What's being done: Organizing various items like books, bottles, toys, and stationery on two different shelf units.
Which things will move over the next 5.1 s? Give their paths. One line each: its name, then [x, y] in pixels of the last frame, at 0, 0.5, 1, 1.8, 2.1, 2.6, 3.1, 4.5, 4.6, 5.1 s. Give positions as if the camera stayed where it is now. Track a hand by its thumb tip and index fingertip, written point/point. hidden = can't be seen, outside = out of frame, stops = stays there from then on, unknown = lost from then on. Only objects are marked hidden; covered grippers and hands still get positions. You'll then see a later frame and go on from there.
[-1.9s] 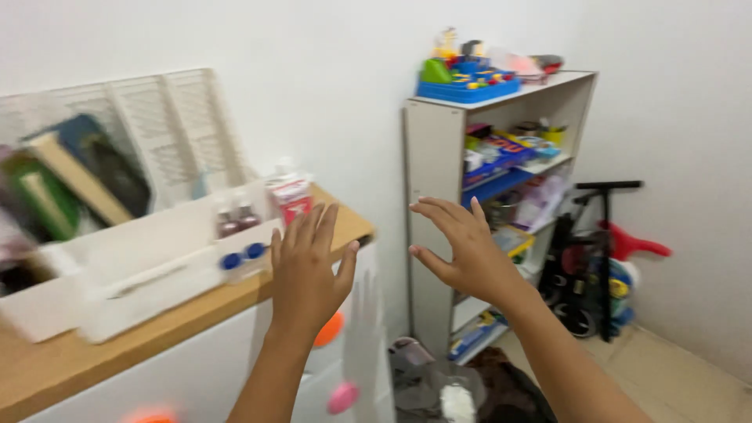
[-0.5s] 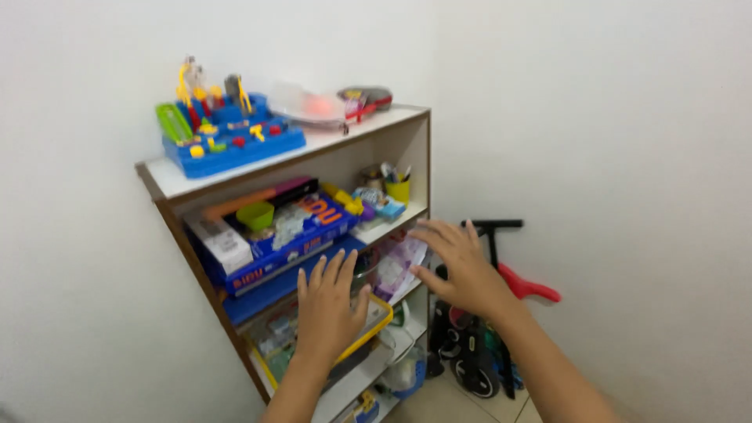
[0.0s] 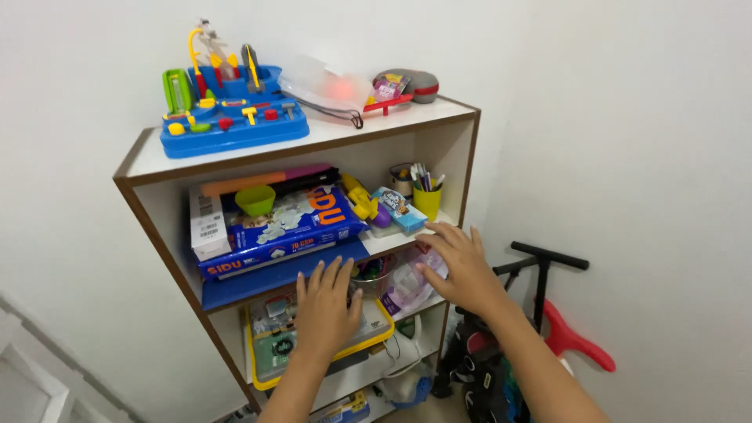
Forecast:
light blue Junior Chef box: [399, 209] [399, 209] [390, 206] [384, 195] [383, 197] [373, 198] [376, 201] [374, 199] [372, 200] [335, 199]
left hand: [358, 294]/[348, 260] [373, 247]/[365, 221] [390, 238]/[383, 231] [380, 192]/[382, 193] [374, 196]/[378, 196] [378, 200]/[364, 190] [375, 199]/[372, 199] [375, 204]/[362, 192] [373, 204]/[361, 195] [335, 197]/[307, 196]
right hand: [422, 268]/[420, 238] [405, 237]/[407, 205] [395, 236]/[401, 213] [410, 215]/[414, 191] [387, 193]/[384, 178] [383, 191]/[378, 185] [378, 198]/[376, 189] [376, 198]/[372, 193] [372, 200]/[369, 194] [346, 210]/[344, 197]

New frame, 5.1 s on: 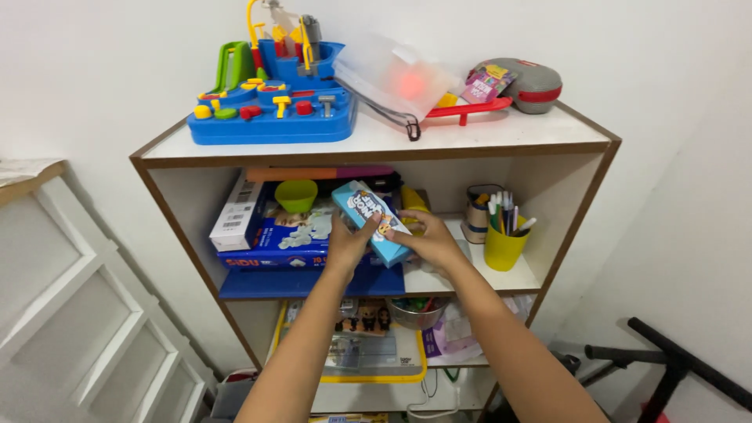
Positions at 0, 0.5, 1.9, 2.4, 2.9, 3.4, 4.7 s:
light blue Junior Chef box: [372, 221] [358, 209] [367, 200] stops
yellow pen cup: [504, 246] [504, 246] [488, 233] [453, 220] [459, 221] stops
yellow and purple water gun: [414, 206] [414, 206] [414, 206] [414, 206] [444, 218] [478, 272] [530, 24]
left hand: [378, 216]/[352, 203] [380, 246]/[368, 213] [433, 260]/[434, 241] [427, 265]/[432, 240] [426, 259]/[426, 233] [428, 275]/[426, 247] [401, 131]/[413, 84]
right hand: [387, 236]/[396, 214] [380, 204]/[399, 194] [494, 239]/[493, 226] [457, 228]/[456, 218] [437, 262]/[439, 221] [494, 302]/[478, 261] [512, 68]/[523, 27]

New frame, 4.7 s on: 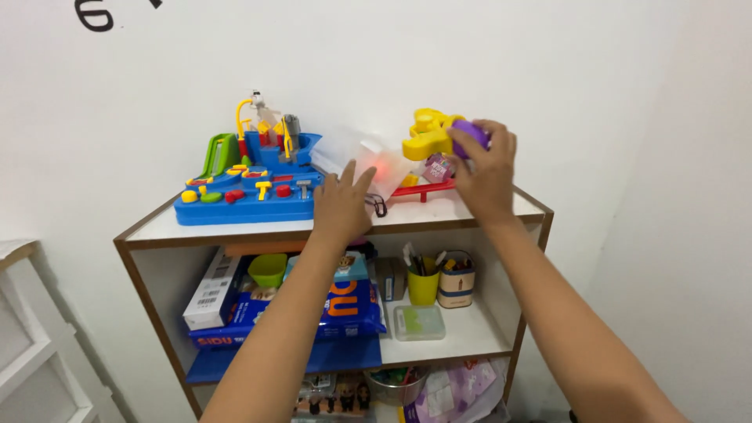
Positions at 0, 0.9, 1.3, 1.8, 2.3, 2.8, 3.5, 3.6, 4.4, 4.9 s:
yellow and purple water gun: [442, 134] [435, 167] [401, 184] stops
translucent drawstring bag: [358, 161] [361, 133] [428, 80] [381, 316] [355, 381] [337, 384] [422, 417] [380, 401] [398, 243] [412, 158]
left hand: [362, 209]/[371, 170] [368, 133]/[385, 114] [365, 144]/[320, 71] [345, 295]/[316, 270] [342, 333]/[332, 310] [319, 333]/[316, 325] [400, 355]/[404, 352] [393, 351]/[398, 351] [336, 266]/[337, 207] [302, 288]/[311, 279]
right hand: [448, 158]/[451, 129] [390, 177]/[386, 135] [481, 93]/[475, 99] [411, 299]/[413, 279] [433, 269]/[409, 274] [502, 246]/[503, 290] [398, 255]/[397, 287] [429, 235]/[426, 268] [419, 222]/[410, 208] [429, 141]/[449, 134]

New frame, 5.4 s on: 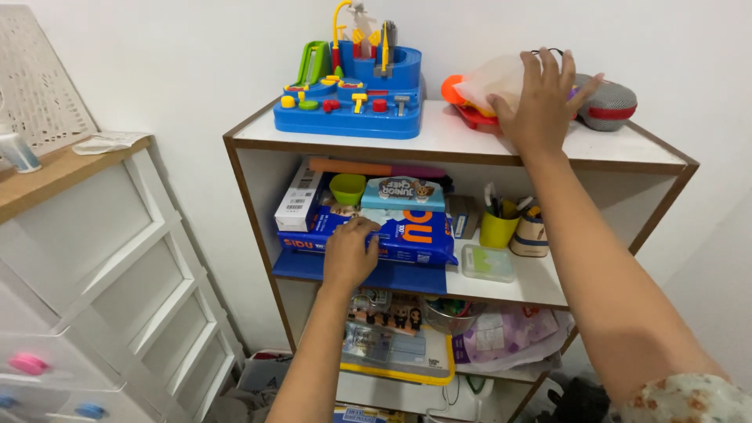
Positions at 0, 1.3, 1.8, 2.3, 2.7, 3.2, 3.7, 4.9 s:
purple activity book: [505, 335] [505, 335] [505, 335] [505, 335] [505, 335] [552, 342] [535, 317] [543, 318]
left hand: [376, 239]/[378, 227] [368, 248]/[385, 227] [379, 268]/[386, 239] [381, 350]/[391, 319] [393, 389]/[401, 357] [453, 369]/[467, 340] [477, 348]/[490, 326] [506, 342]/[508, 304]
right hand: [491, 99]/[527, 54] [423, 250]/[421, 229] [447, 296]/[453, 263] [502, 371]/[500, 341] [549, 353]/[553, 356] [546, 348]/[556, 343] [524, 314]/[542, 321] [526, 352]/[543, 344]

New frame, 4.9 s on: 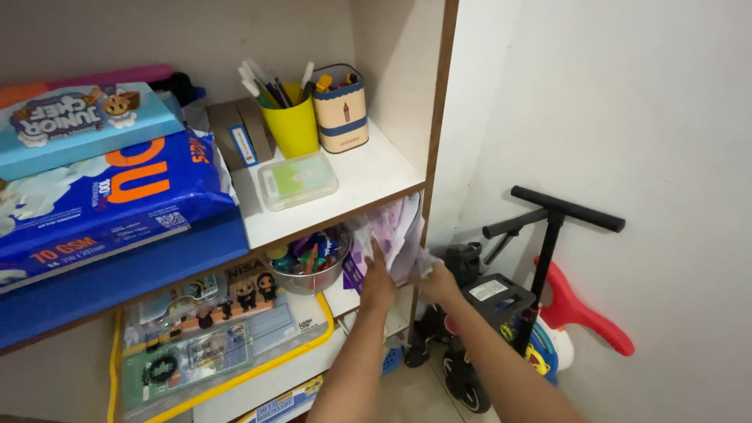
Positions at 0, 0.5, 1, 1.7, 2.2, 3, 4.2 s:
purple activity book: [385, 242] [388, 237] [391, 242] [431, 381] hidden hidden hidden
left hand: [384, 281]/[370, 238] [394, 281]/[384, 246] [388, 289]/[380, 253] [328, 315]/[322, 284] outside outside outside/[153, 402]
right hand: [407, 282]/[421, 263] [393, 248]/[410, 247] [411, 236]/[418, 242] [496, 242]/[482, 248] [310, 293]/[285, 247] [200, 354]/[206, 268] [212, 252]/[227, 236]

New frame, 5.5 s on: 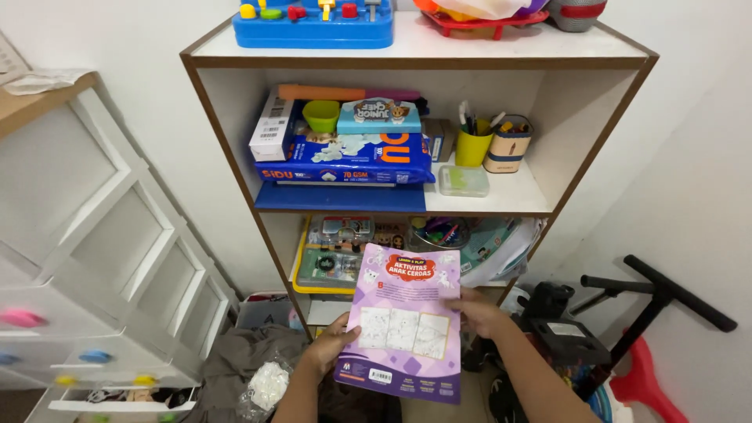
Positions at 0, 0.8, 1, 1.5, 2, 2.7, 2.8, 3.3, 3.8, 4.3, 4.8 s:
purple activity book: [403, 321] [470, 253] [501, 251] [515, 237] [503, 231] [498, 230] [503, 230] [492, 233] [485, 229] stops
metal bowl of small toys: [438, 234] [438, 234] [438, 234] [438, 234] [438, 234] [438, 234] [438, 234] [441, 221] [440, 232] [446, 240] [451, 260]
left hand: [362, 329]/[363, 314] [480, 327]/[468, 265] [495, 327]/[496, 268] [487, 314]/[497, 277] [477, 302]/[478, 268] [477, 295]/[483, 271] [477, 297]/[488, 276] [434, 254]/[436, 233] [420, 254]/[420, 251] [420, 281]/[431, 272] [427, 301]/[434, 283]
right hand: [444, 294]/[440, 293] [476, 287]/[473, 284] [493, 293]/[501, 276] [509, 272]/[509, 265] [490, 259]/[490, 257] [499, 272]/[501, 274] [504, 274]/[504, 273] [489, 261]/[486, 260] [484, 262]/[483, 264] [469, 256]/[475, 261] [477, 279]/[482, 267]

